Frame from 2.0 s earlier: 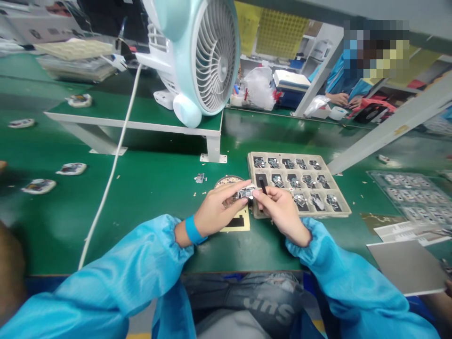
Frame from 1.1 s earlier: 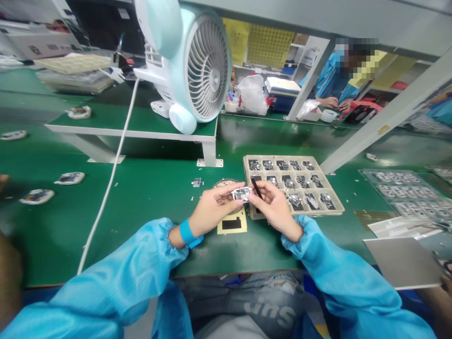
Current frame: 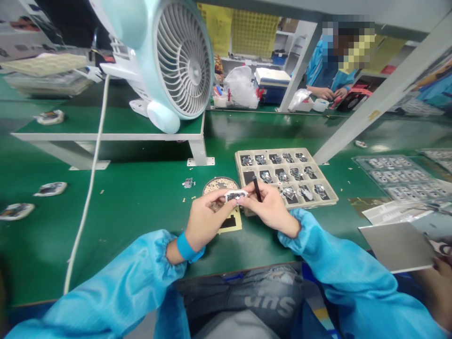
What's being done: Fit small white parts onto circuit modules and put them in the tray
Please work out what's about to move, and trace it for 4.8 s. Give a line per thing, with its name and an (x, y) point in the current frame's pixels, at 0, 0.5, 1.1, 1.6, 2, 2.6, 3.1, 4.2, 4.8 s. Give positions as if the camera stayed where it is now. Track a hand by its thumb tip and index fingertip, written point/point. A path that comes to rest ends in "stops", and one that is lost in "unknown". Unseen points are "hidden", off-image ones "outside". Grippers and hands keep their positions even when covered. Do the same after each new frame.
white housing with circuit module: (236, 196) (241, 199) (227, 197) (183, 181) (167, 153) (166, 149) stops
black tweezers: (257, 189) (258, 191) (246, 199) (242, 199) (231, 195) (238, 197) (237, 192) (234, 195) (233, 199)
left hand: (237, 200)/(236, 193) (234, 198)/(237, 194) (233, 199)/(237, 193) (201, 176)/(202, 173) (169, 150)/(163, 145) (198, 167)/(190, 155) (200, 168)/(191, 158) unknown
right hand: (235, 201)/(241, 196) (246, 192)/(245, 190) (244, 201)/(236, 197) (242, 197)/(234, 198) (237, 194)/(227, 192) (240, 198)/(232, 196) (238, 192)/(232, 190) (237, 196)/(231, 195) (235, 201)/(230, 198)

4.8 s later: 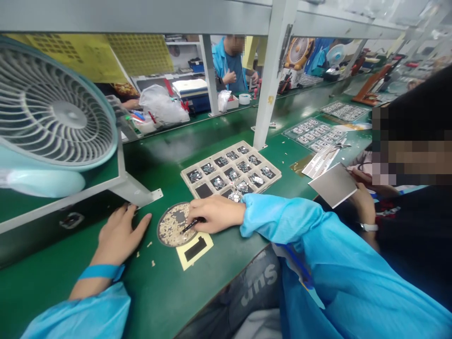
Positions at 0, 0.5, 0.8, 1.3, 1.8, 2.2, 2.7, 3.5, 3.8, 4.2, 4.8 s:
left hand: (149, 212)/(136, 204) (149, 213)/(137, 204) (148, 214)/(138, 203) (149, 213)/(138, 205) (149, 213)/(138, 203) (148, 213)/(140, 203) (146, 213)/(140, 202) (144, 213)/(140, 201) (145, 213)/(140, 201) (148, 208)/(139, 199) (154, 203)/(145, 201)

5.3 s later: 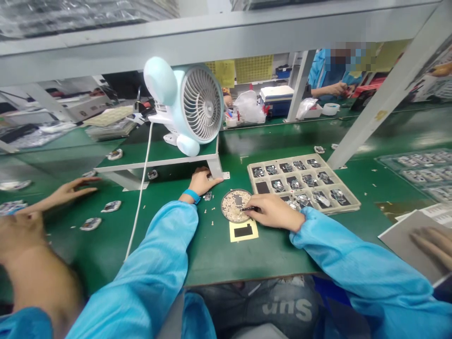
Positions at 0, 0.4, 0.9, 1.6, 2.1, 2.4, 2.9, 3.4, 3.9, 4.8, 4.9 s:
black tweezers: (251, 209) (252, 210) (253, 209) (253, 211) (253, 210) (252, 211) (253, 212) (252, 211) (252, 210) (274, 222) (272, 219)
white plastic housing: (335, 147) (335, 147) (335, 147) (335, 147) (335, 147) (335, 147) (335, 147) (335, 147) (335, 147) (318, 146) (318, 145)
left hand: (222, 179)/(216, 176) (219, 179)/(216, 175) (219, 180)/(215, 174) (207, 167)/(207, 162) (189, 165)/(199, 161) (196, 166)/(196, 164) (214, 174)/(217, 173) (218, 177)/(223, 175) (223, 176)/(227, 175) (315, 152)/(314, 144) (316, 153)/(316, 145)
right hand: (247, 212)/(246, 212) (247, 212)/(246, 212) (247, 212)/(247, 212) (249, 214)/(246, 214) (248, 215)/(247, 215) (248, 215)/(244, 214) (248, 215)/(244, 214) (247, 215)/(242, 212) (249, 214)/(247, 212) (260, 228)/(266, 214) (258, 223)/(267, 214)

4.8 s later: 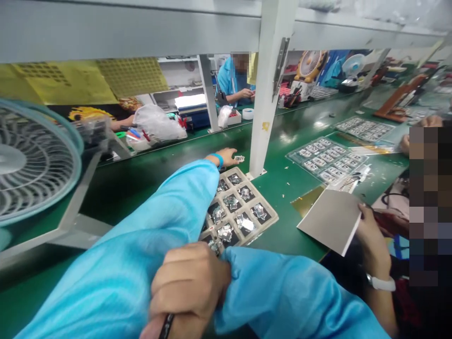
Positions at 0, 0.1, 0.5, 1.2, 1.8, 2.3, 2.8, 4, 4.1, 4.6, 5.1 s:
black tweezers: (167, 326) (167, 317) (178, 246) (151, 286) (155, 286) (130, 312) (134, 314) (141, 302) (140, 302) (136, 308) (135, 304)
white plastic housing: (239, 158) (239, 158) (208, 163) outside outside outside outside outside outside (87, 338) outside
left hand: (239, 165)/(237, 155) (241, 165)/(240, 156) (210, 163)/(214, 154) (96, 318)/(104, 295) (118, 321)/(126, 300) (126, 313)/(129, 299) (127, 311)/(132, 293) (114, 314)/(129, 286) (116, 316)/(131, 284) (118, 316)/(129, 288) (108, 315)/(112, 291)
right hand: outside/(155, 314) outside/(158, 313) (160, 262)/(158, 282) (146, 300)/(149, 295) (147, 304)/(149, 299) (131, 316)/(120, 323) (130, 322)/(115, 332) (133, 312)/(120, 320) (133, 313)/(120, 321) (130, 317)/(118, 327) (128, 315)/(124, 321)

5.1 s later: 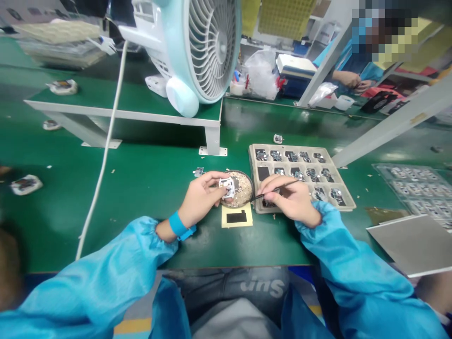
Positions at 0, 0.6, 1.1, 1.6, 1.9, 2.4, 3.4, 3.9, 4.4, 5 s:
black tweezers: (275, 189) (266, 149) (272, 151) (253, 176) (257, 176) (248, 182) (250, 178) (250, 177) (251, 177) (250, 182)
small circuit module: (261, 155) (262, 154) (263, 156) (234, 183) (236, 178) (228, 186) stops
left hand: (231, 189)/(228, 178) (234, 186)/(232, 181) (233, 184)/(231, 182) (237, 188)/(232, 196) (228, 176)/(230, 183) (222, 176)/(230, 172) (221, 175)/(229, 169) (231, 189)/(230, 168) (231, 188)/(232, 171) (232, 187)/(233, 177)
right hand: (267, 193)/(266, 195) (261, 157)/(260, 153) (262, 156)/(264, 151) (236, 180)/(232, 173) (238, 180)/(240, 181) (228, 192)/(237, 199) (229, 187)/(236, 190) (232, 183)/(239, 192) (231, 185)/(236, 179) (230, 186)/(237, 186)

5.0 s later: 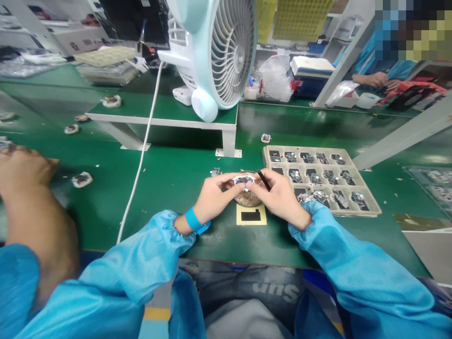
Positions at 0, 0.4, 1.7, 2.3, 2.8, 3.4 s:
black tweezers: (264, 181) (264, 177) (262, 182) (271, 176) (262, 180) (270, 173)
white plastic housing: (244, 180) (245, 179) (245, 181) (243, 181) (239, 174) (193, 140)
small circuit module: (244, 181) (245, 180) (245, 183) (246, 183) (241, 174) (195, 139)
left hand: (248, 185)/(248, 177) (248, 184)/(247, 177) (242, 185)/(245, 179) (241, 181)/(242, 177) (239, 172)/(243, 168) (200, 144)/(193, 135)
right hand: (246, 185)/(252, 185) (246, 184)/(250, 181) (253, 185)/(250, 180) (258, 176)/(257, 177) (255, 182)/(255, 180) (265, 172)/(260, 169)

